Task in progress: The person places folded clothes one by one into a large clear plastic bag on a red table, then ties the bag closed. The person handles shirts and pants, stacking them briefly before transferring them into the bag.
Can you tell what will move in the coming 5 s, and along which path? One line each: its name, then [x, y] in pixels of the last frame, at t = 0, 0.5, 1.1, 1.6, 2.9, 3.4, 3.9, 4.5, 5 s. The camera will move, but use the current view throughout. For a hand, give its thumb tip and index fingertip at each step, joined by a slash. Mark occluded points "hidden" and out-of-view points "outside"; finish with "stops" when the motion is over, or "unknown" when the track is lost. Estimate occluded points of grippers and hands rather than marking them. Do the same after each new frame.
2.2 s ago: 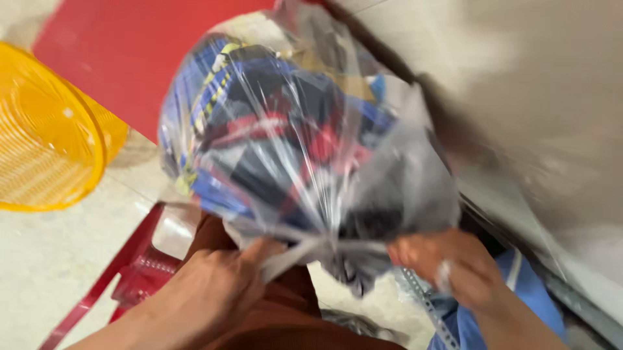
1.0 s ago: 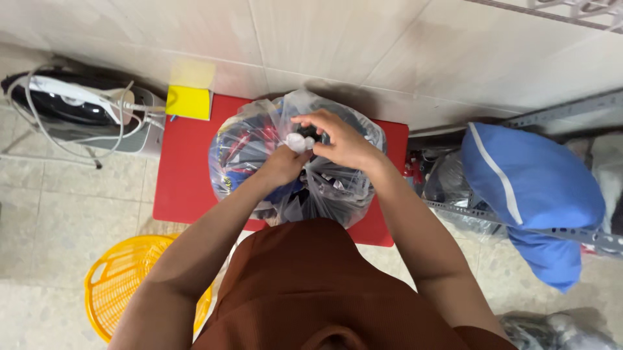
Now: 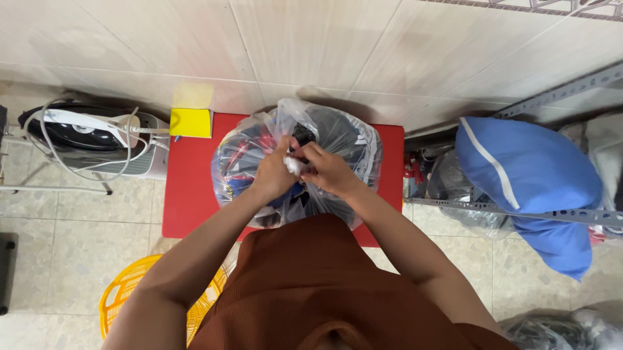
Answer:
clear plastic bag of clothes: [297, 163] [303, 165] [295, 159] [292, 159] [287, 162] [293, 161] [295, 157] [306, 161] [310, 176]
left hand: [300, 173]/[293, 147] [292, 159]/[298, 157] [297, 151]/[293, 152] [281, 135]/[278, 135] [282, 143]/[279, 140] [307, 159]/[307, 138] [296, 155]/[294, 152] [316, 161]/[322, 137] [292, 250]/[281, 236]
right hand: [303, 180]/[300, 158] [302, 166]/[310, 162] [293, 174]/[291, 168] [299, 200]/[298, 192] [286, 187]/[287, 149] [317, 141]/[327, 136] [307, 155]/[311, 144] [345, 173]/[356, 147] [356, 254]/[367, 235]

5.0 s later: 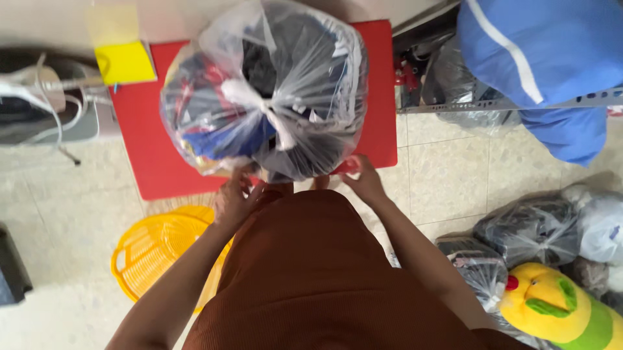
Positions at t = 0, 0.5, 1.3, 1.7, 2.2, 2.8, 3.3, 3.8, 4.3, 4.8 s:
clear plastic bag of clothes: [266, 95] [270, 110] [274, 105] [270, 107] [270, 107] [270, 107] [270, 107] [272, 81] [289, 81] [281, 94]
left hand: [264, 184]/[250, 172] [290, 159]/[273, 161] [242, 158]/[240, 148] [200, 192]/[193, 188] [189, 198]/[184, 197] [157, 182]/[130, 158] [249, 151]/[243, 116] [268, 107]/[260, 71] [286, 102]/[284, 79] [253, 108]/[259, 90]
right hand: [340, 175]/[349, 153] [323, 168]/[331, 147] [341, 146]/[341, 140] [354, 121]/[369, 104] [275, 141]/[275, 118] [167, 175]/[150, 142] [306, 142]/[325, 110] [363, 104]/[390, 84] [382, 83]/[391, 59] [370, 102]/[369, 98]

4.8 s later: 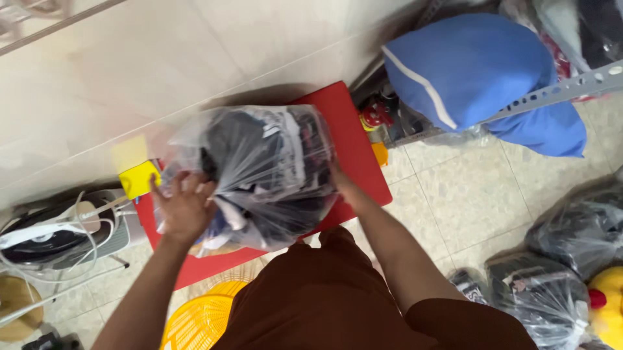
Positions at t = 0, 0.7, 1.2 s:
clear plastic bag of clothes: [248, 177] [213, 184] [202, 203]
left hand: [212, 201]/[213, 185] [167, 210]/[170, 200] [196, 244]/[161, 236]
right hand: [330, 161]/[332, 156] [311, 202]/[307, 191] [327, 205]/[324, 195]

